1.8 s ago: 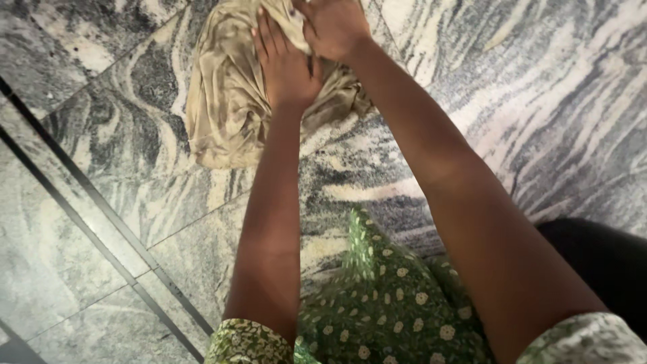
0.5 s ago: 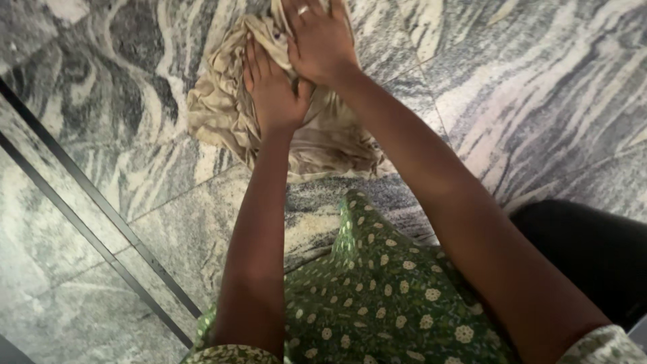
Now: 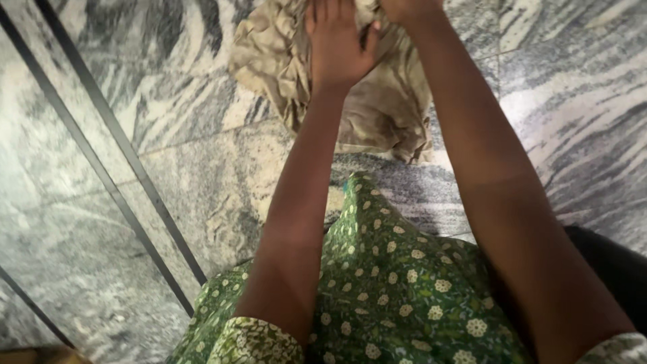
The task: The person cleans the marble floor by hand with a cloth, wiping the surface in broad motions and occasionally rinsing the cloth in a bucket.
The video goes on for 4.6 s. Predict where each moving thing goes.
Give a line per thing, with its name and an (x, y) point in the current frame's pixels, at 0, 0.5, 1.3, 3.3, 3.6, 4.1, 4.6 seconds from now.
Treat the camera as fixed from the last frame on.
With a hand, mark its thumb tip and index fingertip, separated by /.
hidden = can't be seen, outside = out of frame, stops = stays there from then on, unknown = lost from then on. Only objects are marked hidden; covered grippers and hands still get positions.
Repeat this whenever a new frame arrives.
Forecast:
beige cleaning cloth: (334, 71) (336, 78) (224, 178) (201, 195) (198, 216) (220, 242) (237, 226)
left hand: (376, 23)/outside (372, 39)/(342, 5) (224, 182)/(188, 164) (190, 184)/(166, 165) (205, 226)/(180, 202) (243, 258)/(224, 234) (266, 215)/(249, 187)

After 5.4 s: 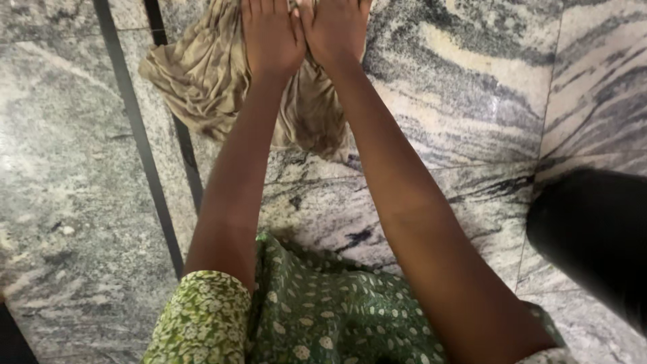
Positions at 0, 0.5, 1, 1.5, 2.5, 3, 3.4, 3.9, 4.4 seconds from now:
beige cleaning cloth: (263, 71) (257, 116) (260, 118) (261, 122) (299, 154) (415, 177) (372, 124) (375, 139) (392, 98)
left hand: (295, 11)/outside (304, 128)/(291, 97) (296, 140)/(287, 112) (298, 144)/(286, 116) (241, 153)/(248, 138) unknown
right hand: (305, 5)/outside (312, 122)/(339, 91) (309, 114)/(349, 79) (305, 129)/(322, 91) (452, 173)/(440, 176) outside (607, 105)/outside (478, 139)/(528, 145) (456, 44)/(516, 70)

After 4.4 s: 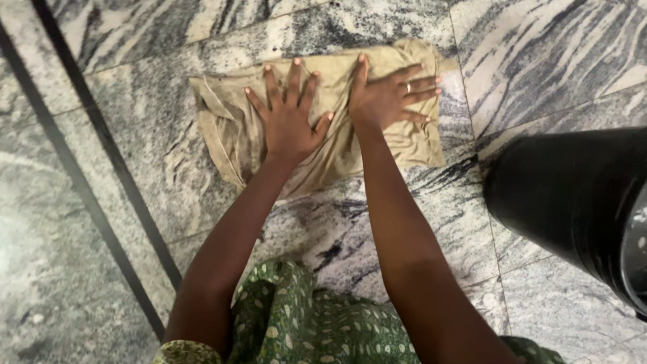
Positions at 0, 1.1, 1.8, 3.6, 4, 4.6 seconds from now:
beige cleaning cloth: (321, 116) (325, 53) (365, 127) (279, 81) (273, 85) (247, 155)
left hand: (331, 114)/(317, 75) (353, 45)/(344, 2) (379, 167)/(390, 127) (236, 65)/(231, 63) (240, 73)/(234, 75) (236, 215)/(231, 206)
right hand: (363, 57)/(424, 67) (371, 8)/outside (418, 120)/(457, 99) (256, 49)/(274, 40) unknown

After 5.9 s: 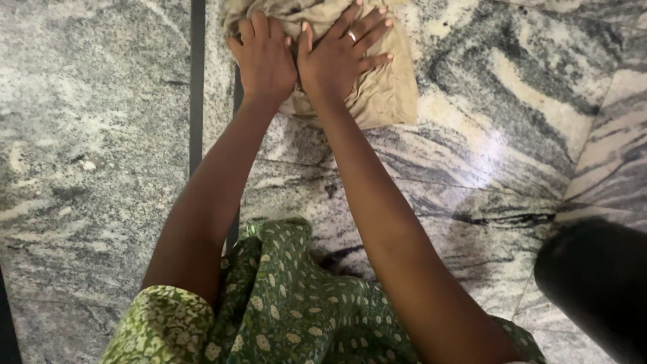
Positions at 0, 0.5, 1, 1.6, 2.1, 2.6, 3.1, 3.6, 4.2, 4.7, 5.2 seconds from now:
beige cleaning cloth: (323, 56) (309, 16) (297, 35) (319, 131) (393, 167) (425, 160) (454, 118) (472, 84) (479, 73) (463, 141) (474, 182)
left hand: (284, 37)/(270, 22) outside (277, 52)/(261, 24) (330, 167)/(326, 142) (402, 212)/(409, 170) (435, 185)/(446, 134) (460, 143)/(471, 91) (483, 106)/(492, 50) (487, 93)/(499, 40) (427, 212)/(446, 179) (455, 209)/(471, 200)
right hand: (307, 26)/(360, 3) outside (291, 60)/(317, 21) (335, 159)/(366, 133) (437, 186)/(478, 172) (478, 152)/(525, 148) (504, 101)/(555, 85) (523, 55)/(575, 34) (527, 41)/(581, 19) (463, 159)/(507, 135) (446, 250)/(472, 214)

